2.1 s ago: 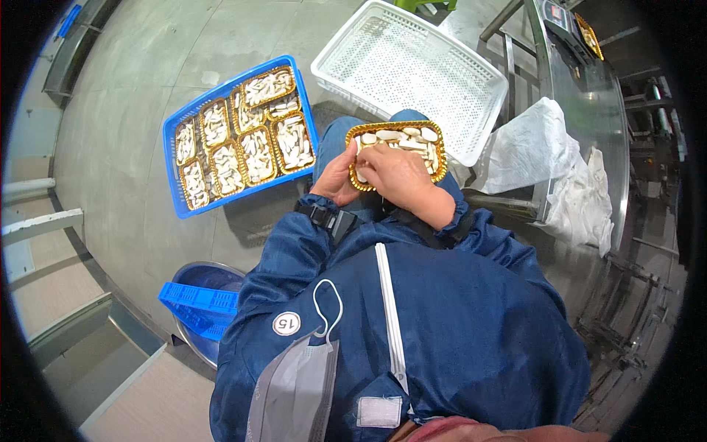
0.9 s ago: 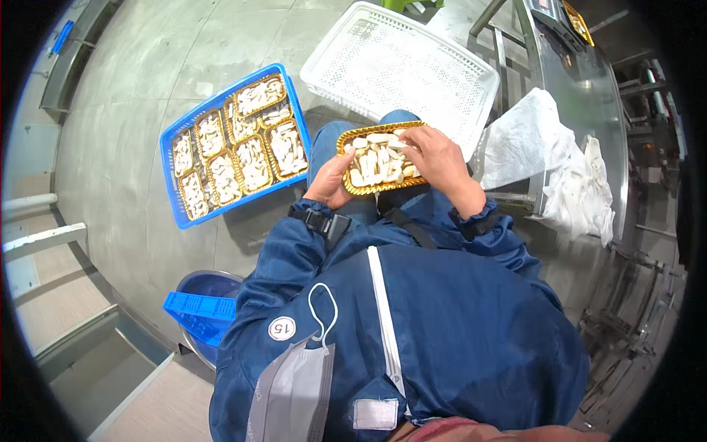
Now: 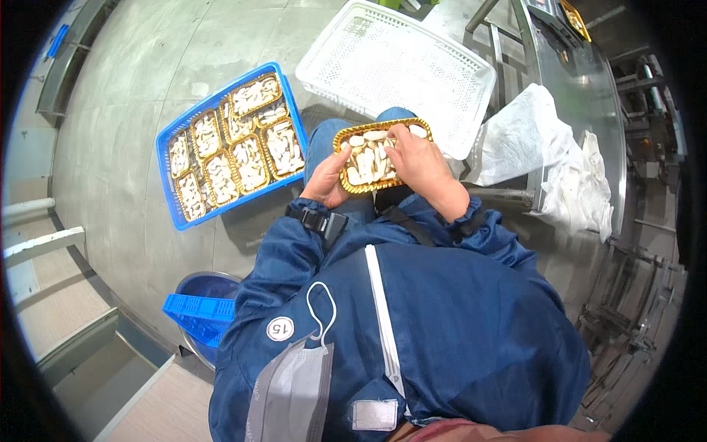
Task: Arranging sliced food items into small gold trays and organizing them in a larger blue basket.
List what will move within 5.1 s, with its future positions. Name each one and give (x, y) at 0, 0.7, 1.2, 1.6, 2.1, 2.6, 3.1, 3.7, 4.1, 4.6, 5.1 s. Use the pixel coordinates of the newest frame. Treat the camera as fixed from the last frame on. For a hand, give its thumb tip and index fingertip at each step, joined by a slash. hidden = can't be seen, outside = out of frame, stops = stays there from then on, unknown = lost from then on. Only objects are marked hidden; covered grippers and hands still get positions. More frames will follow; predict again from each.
gold tray of sliced mushrooms: (382, 156) (380, 153) (378, 157) (378, 154) (310, 160) (250, 146) (262, 126) stops
left hand: (348, 145)/(368, 143) (345, 144)/(367, 144) (358, 140)/(379, 139) (342, 138)/(368, 136) (275, 172)/(294, 156) (236, 165)/(249, 154) (243, 142)/(255, 137) (252, 149)/(250, 150) (252, 149)/(256, 146) (278, 134)/(282, 124) unknown
right hand: (389, 148)/(396, 136) (401, 165)/(406, 159) (402, 152)/(398, 140) (429, 123)/(426, 118) (365, 122)/(366, 123) (405, 135)/(404, 118) (402, 135)/(400, 121) (396, 135)/(392, 122) (395, 137)/(392, 123) (392, 138)/(388, 123) (409, 128)/(410, 116)

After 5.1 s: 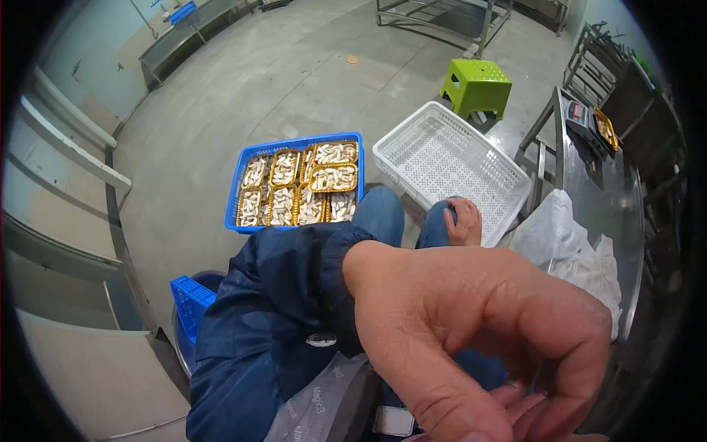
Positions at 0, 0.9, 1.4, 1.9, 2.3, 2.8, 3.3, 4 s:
left hand: (454, 441)/(527, 421) (394, 228)/(399, 204) (412, 215)/(413, 203) (429, 286)/(424, 268) (374, 323)/(373, 318) (252, 365)/(259, 367) (200, 348)/(207, 345) (152, 260)/(160, 264)
right hand: (449, 211)/(452, 202) (441, 240)/(441, 237) (440, 227)/(438, 222) (464, 268)/(452, 252) (500, 163)/(503, 159) (348, 171)/(359, 167) (225, 171)/(233, 171) (167, 111)/(167, 114)

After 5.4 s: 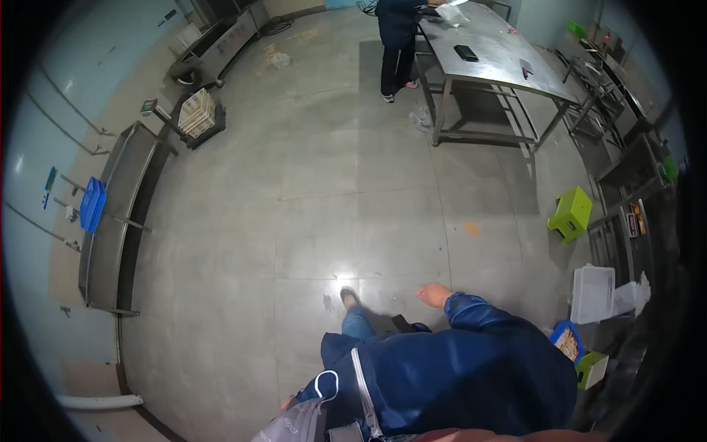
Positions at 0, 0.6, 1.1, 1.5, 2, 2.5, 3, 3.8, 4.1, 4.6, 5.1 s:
left hand: (303, 383)/(303, 384) (272, 209)/(275, 215) (284, 181)/(287, 188) (280, 138)/(278, 141) (304, 52)/(305, 56) (290, 73)/(287, 73) (320, 11)/(320, 12) (322, 17)/(322, 19) outside outside outside
right hand: (423, 300)/(425, 300) (431, 200)/(432, 201) (400, 121)/(402, 124) (345, 69)/(345, 71) (376, 55)/(377, 58) (369, 31)/(370, 34) (370, 30)/(371, 33) (372, 5)/(373, 7) outside/(376, 2) outside outside

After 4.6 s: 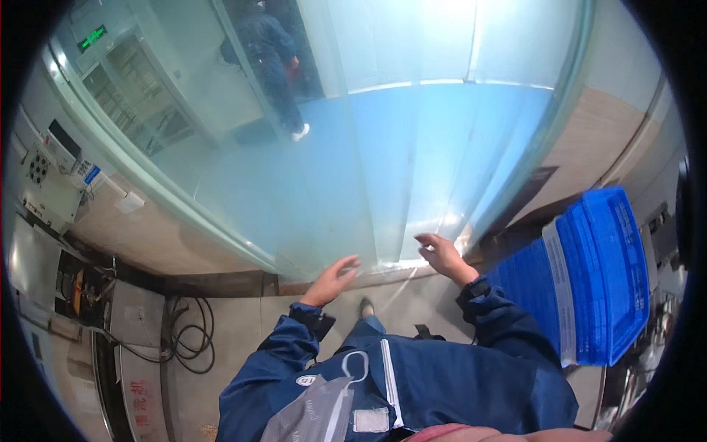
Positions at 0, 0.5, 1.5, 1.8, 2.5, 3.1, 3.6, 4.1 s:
clear plastic strip curtain: (359, 116) (310, 95) hidden hidden hidden hidden hidden hidden
left hand: (353, 274)/(355, 258) (376, 121)/(363, 94) (350, 153)/(351, 156) (377, 98)/(376, 102) (422, 94)/(420, 96) (477, 81)/(474, 82) (509, 82)/(507, 84) (531, 93)/(528, 93)
right hand: (422, 252)/(420, 239) (446, 118)/(456, 96) (433, 90)/(431, 89) (479, 123)/(479, 125) (503, 118)/(504, 121) (522, 109)/(521, 113) (545, 131)/(543, 135) (576, 122)/(575, 125)

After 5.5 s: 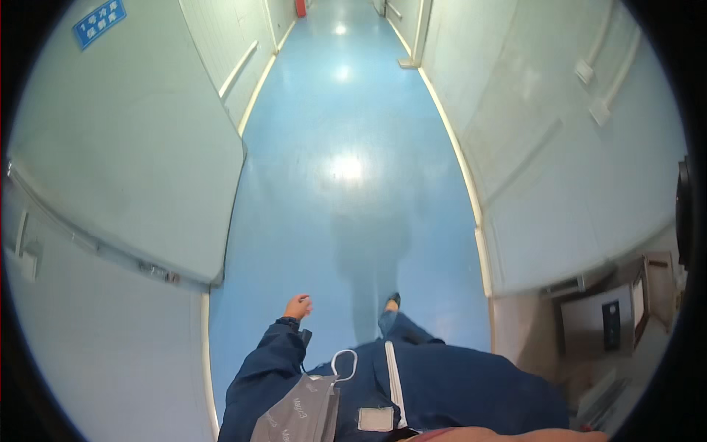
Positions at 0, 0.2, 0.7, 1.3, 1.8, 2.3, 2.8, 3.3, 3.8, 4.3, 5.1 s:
left hand: (307, 300)/(309, 298) (308, 251)/(310, 253) (264, 231)/(269, 235) (299, 95)/(299, 97) (290, 103)/(289, 107) (313, 35)/(313, 38) (290, 44)/(290, 47) (309, 18)/(309, 20) (304, 15)/(305, 17) (311, 8)/(312, 10) (311, 5)/(310, 7)
right hand: (454, 352)/(453, 350) (452, 304)/(453, 306) (399, 140)/(398, 140) (406, 126)/(408, 131) (368, 52)/(369, 54) (385, 64)/(386, 66) (349, 16)/(350, 18) (365, 24)/(365, 26) (346, 6)/(346, 7) (350, 4)/(351, 6) outside

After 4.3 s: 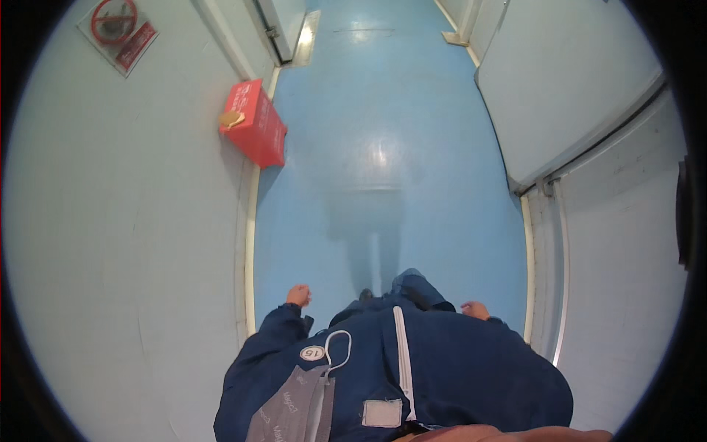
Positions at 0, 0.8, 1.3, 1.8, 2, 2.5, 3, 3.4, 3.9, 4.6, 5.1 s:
left hand: (306, 284)/(310, 289) (297, 162)/(295, 166) (333, 37)/(333, 41) (321, 39)/(316, 41) (327, 29)/(322, 31) outside outside outside outside outside outside
right hand: (461, 309)/(459, 309) (416, 81)/(414, 82) (442, 104)/(445, 110) outside/(397, 2) (397, 2)/(397, 4) (406, 6)/(409, 8) outside outside outside outside outside

